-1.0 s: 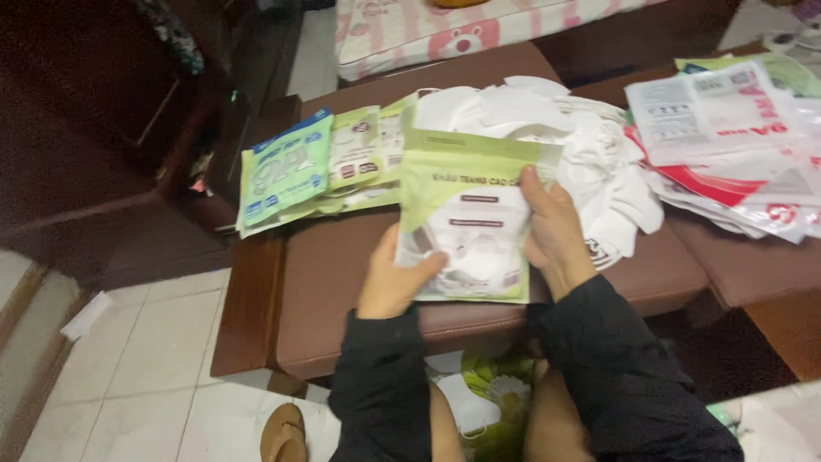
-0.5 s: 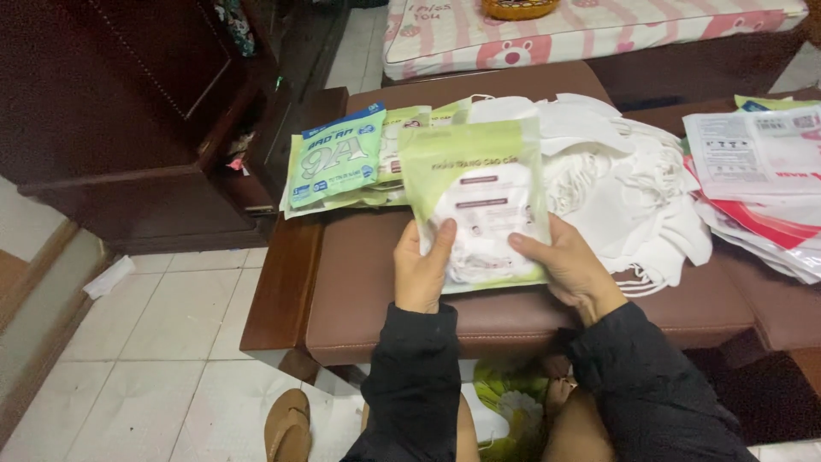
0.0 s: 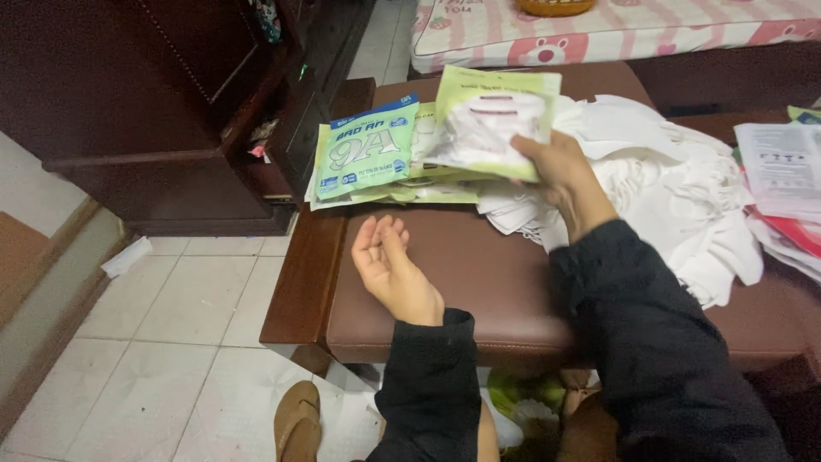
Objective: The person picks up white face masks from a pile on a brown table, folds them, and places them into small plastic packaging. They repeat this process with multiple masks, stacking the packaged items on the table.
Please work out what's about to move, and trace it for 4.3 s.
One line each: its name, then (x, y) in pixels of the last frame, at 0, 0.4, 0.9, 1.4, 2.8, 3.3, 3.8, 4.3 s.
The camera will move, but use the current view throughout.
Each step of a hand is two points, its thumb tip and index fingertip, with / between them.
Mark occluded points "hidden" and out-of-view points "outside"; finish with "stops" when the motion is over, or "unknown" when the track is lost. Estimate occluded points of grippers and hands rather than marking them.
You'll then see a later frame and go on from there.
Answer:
light green packet of white masks: (491, 123) (471, 130) stops
white face mask: hidden hidden (674, 236) (674, 236) (674, 236) (675, 223) (667, 251) (636, 255)
left hand: (386, 232)/(372, 222) (388, 232)/(373, 223) (453, 226)/(441, 213) (487, 233)/(482, 220) (488, 237)/(485, 227) (508, 239)/(496, 229) (548, 270)/(530, 247) (542, 267)/(524, 245)
right hand: (509, 138)/(523, 134) (497, 129)/(534, 115) (564, 241)/(564, 234) (662, 221)/(668, 214) (635, 217)/(654, 192) (663, 212)/(668, 208) (684, 236)/(699, 215) (625, 244)/(636, 227)

